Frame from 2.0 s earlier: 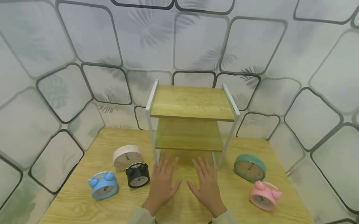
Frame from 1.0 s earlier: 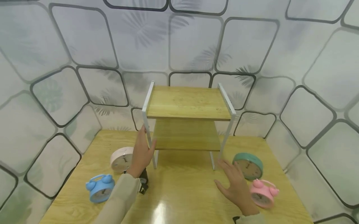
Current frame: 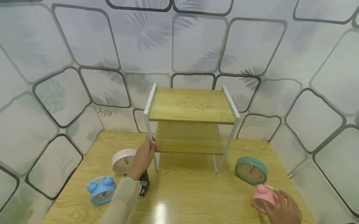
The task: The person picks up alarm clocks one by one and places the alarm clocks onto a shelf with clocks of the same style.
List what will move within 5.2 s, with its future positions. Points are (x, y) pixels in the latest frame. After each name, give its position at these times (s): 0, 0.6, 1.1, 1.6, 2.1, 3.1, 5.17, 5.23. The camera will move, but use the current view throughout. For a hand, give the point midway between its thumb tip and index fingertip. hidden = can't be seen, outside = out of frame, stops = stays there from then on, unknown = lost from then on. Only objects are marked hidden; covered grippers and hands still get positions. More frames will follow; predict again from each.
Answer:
pink twin-bell alarm clock: (264, 198) (264, 197) (265, 195) (262, 195) (253, 192) (242, 191) (245, 191) (246, 191)

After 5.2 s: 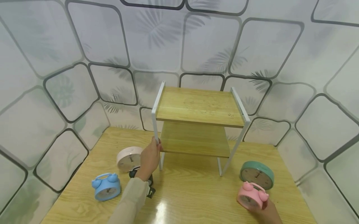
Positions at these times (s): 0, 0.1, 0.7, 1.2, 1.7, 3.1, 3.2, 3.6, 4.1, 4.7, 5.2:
pink twin-bell alarm clock: (252, 197) (252, 197) (249, 191) (241, 173) (221, 160) (185, 133) (184, 132) (180, 132) (179, 131) (175, 130) (171, 128)
right hand: (246, 192) (249, 195) (248, 188) (241, 175) (222, 162) (187, 132) (186, 132) (183, 131) (181, 131) (179, 130) (176, 128)

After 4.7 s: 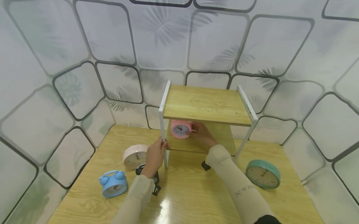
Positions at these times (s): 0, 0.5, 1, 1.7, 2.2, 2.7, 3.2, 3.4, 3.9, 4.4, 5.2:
left hand: (167, 143) (168, 143) (167, 144) (168, 144) (168, 143) (168, 144) (168, 144) (168, 144) (168, 144) (168, 141) (155, 148)
right hand: (185, 129) (182, 126) (182, 125) (183, 125) (182, 126) (184, 125) (196, 130) (204, 137) (249, 144) (240, 145) (238, 147)

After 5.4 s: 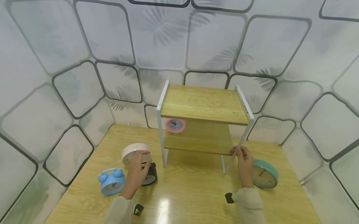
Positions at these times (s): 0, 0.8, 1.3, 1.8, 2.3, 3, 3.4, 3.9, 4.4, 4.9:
left hand: (151, 155) (154, 168) (151, 164) (149, 167) (147, 166) (148, 174) (147, 176) (149, 172) (149, 170) (147, 174)

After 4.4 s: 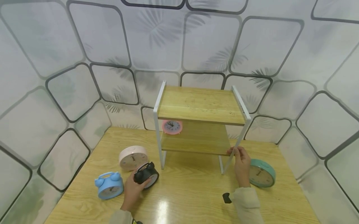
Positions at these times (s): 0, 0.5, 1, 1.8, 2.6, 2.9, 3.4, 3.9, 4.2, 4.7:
black twin-bell alarm clock: (146, 175) (146, 175) (149, 177) (175, 166) (195, 142) (195, 141) (196, 138) (195, 136) (195, 137) (196, 133)
left hand: (147, 173) (145, 176) (150, 180) (174, 167) (194, 140) (194, 138) (193, 135) (191, 134) (190, 135) (190, 130)

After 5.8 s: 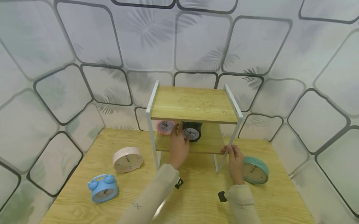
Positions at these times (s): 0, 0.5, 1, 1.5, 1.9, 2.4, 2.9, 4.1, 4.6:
left hand: (186, 128) (194, 129) (194, 129) (193, 126) (192, 125) (194, 129) (190, 151) (123, 158) (109, 174)

